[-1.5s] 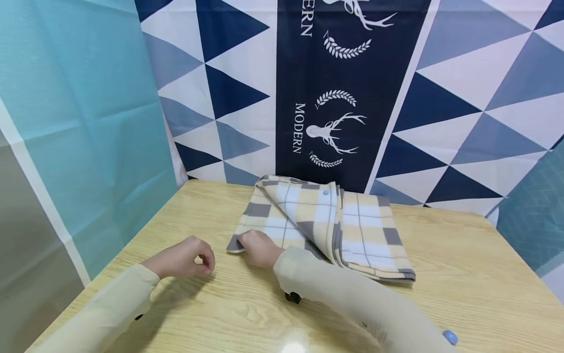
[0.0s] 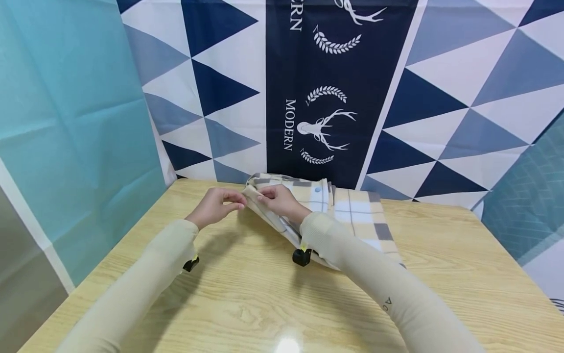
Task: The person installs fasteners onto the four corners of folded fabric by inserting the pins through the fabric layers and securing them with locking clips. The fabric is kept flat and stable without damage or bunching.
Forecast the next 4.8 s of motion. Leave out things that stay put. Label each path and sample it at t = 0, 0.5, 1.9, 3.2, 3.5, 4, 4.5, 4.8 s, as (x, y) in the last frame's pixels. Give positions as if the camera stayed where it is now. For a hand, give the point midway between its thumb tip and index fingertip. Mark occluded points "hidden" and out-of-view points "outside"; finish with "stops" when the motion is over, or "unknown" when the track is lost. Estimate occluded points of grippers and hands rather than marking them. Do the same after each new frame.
folded plaid fabric: (324, 206) (325, 205) (327, 208) (325, 212) (313, 226) (321, 224) stops
small blue fastener cap: (441, 329) (441, 329) (441, 329) (441, 329) (441, 329) (441, 329) (436, 324) (435, 316)
left hand: (254, 206) (256, 205) (263, 201) (265, 205) (265, 211) (268, 210) (264, 211) (262, 213)
right hand: (265, 197) (266, 194) (265, 202) (274, 207) (321, 219) (394, 260) (443, 325) (442, 320)

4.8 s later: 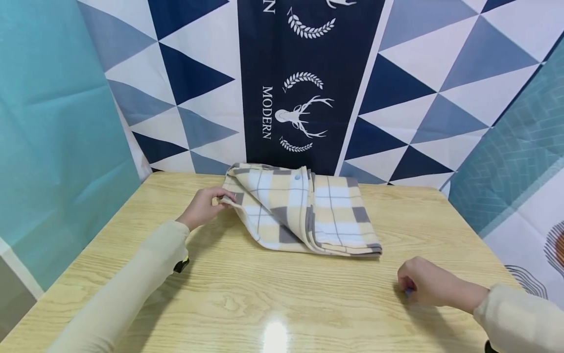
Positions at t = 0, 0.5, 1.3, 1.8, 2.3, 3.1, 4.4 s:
folded plaid fabric: (301, 211) (300, 211) (298, 213) (292, 212) stops
small blue fastener cap: (409, 291) (362, 240) (278, 191) (253, 188) (250, 188) (249, 188) (242, 192)
right hand: (415, 294) (369, 245) (286, 194) (262, 189) (258, 187) (258, 188) (268, 187)

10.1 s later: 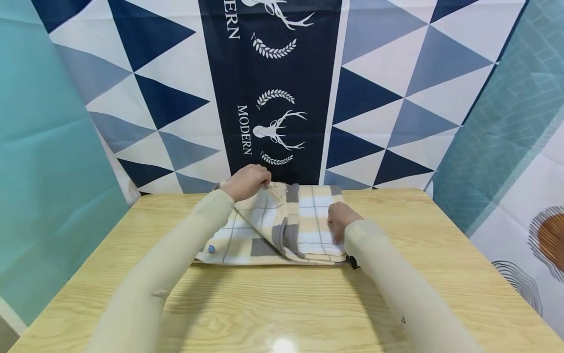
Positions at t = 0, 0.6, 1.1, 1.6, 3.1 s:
left hand: (274, 184) (217, 228) (227, 225) (294, 188) (245, 202)

